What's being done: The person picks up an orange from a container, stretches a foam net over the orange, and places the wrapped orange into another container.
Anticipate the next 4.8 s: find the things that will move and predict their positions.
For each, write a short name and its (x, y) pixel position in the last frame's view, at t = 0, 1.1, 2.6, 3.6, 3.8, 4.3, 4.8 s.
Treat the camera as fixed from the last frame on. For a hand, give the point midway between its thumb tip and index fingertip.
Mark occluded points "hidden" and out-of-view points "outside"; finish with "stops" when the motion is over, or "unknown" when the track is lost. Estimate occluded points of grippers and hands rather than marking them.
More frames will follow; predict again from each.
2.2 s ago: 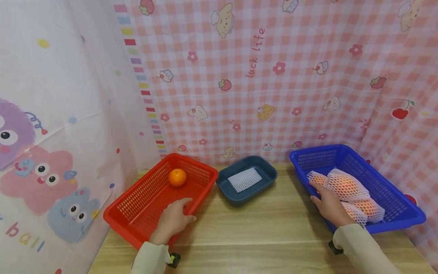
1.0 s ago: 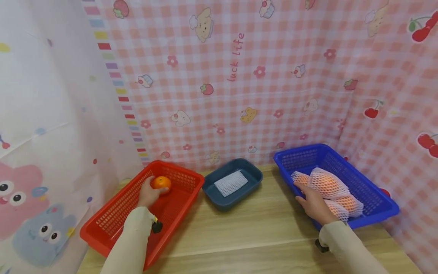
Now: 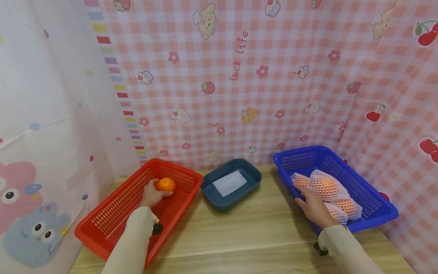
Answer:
orange: (166, 186) (170, 187) (199, 184) (202, 200) (198, 199) (190, 194) (196, 201)
red plastic basket: (140, 212) (140, 212) (140, 212) (139, 214) (133, 214) (126, 212) (125, 212)
left hand: (167, 184) (170, 184) (200, 181) (203, 196) (200, 194) (192, 190) (197, 197)

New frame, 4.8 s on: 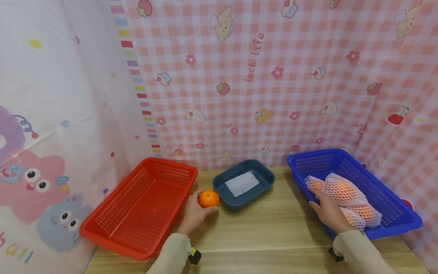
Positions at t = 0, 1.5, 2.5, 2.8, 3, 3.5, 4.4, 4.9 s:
orange: (209, 199) (209, 210) stops
white foam net: (242, 183) (242, 183) (242, 183) (242, 183) (242, 183) (242, 183) (241, 183) (233, 189)
left hand: (210, 195) (206, 207) (182, 199) stops
right hand: (303, 192) (303, 192) (303, 192) (301, 191) (289, 184) (249, 176) (233, 185) (234, 186)

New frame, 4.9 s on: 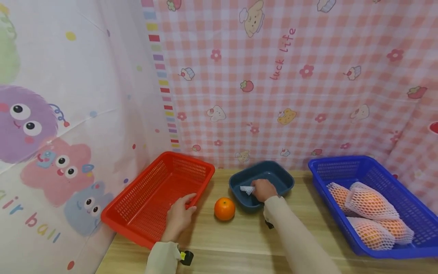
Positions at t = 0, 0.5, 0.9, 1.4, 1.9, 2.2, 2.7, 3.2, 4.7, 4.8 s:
orange: (224, 209) (224, 209) (224, 209) (224, 209) (224, 209) (224, 209) (224, 209) hidden (222, 202) (223, 199)
white foam net: (249, 190) (250, 182) (246, 194) (243, 197) (246, 198) (245, 201) (247, 199) (247, 205) (253, 214) (252, 214)
left hand: (196, 197) (196, 196) (224, 191) (236, 193) (240, 191) (240, 193) (239, 197) (239, 196) (222, 195) (223, 193)
right hand: (250, 187) (249, 183) (245, 194) (243, 197) (242, 189) (250, 192) (244, 191) (243, 197) (250, 206) (250, 206)

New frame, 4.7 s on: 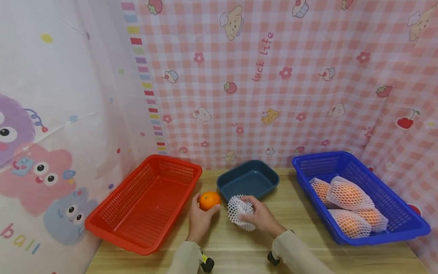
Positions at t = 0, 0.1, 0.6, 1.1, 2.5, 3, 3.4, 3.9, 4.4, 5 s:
orange: (210, 202) (211, 199) (223, 194) (232, 205) (226, 205) (226, 203) (226, 203) (221, 199) (226, 200) (222, 199)
white foam net: (240, 212) (240, 212) (238, 213) (239, 212) (227, 205) (226, 200) (226, 199) (222, 195) stops
left hand: (210, 196) (210, 193) (220, 189) (229, 197) (226, 197) (222, 195) (222, 196) (219, 193) stops
right hand: (237, 204) (237, 205) (234, 205) (234, 201) (233, 193) (235, 194) (237, 194) (230, 201) (234, 193) (233, 202)

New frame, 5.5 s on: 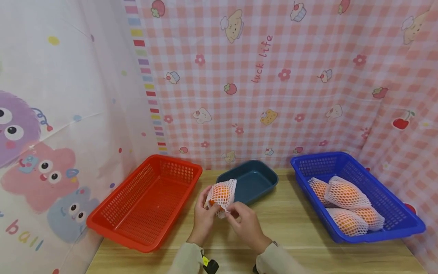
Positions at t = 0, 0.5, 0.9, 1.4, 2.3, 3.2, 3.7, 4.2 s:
orange: (221, 196) (223, 201) (226, 207) (231, 207) (240, 207) (300, 181) (329, 192) (333, 198)
white foam net: (222, 196) (223, 201) (226, 209) (230, 208) (239, 207) (299, 181) (329, 193) (333, 198)
left hand: (214, 192) (217, 195) (223, 200) (222, 198) (187, 195) stops
right hand: (225, 209) (228, 198) (224, 206) (227, 206) (235, 205) (293, 180) (320, 187) (325, 192)

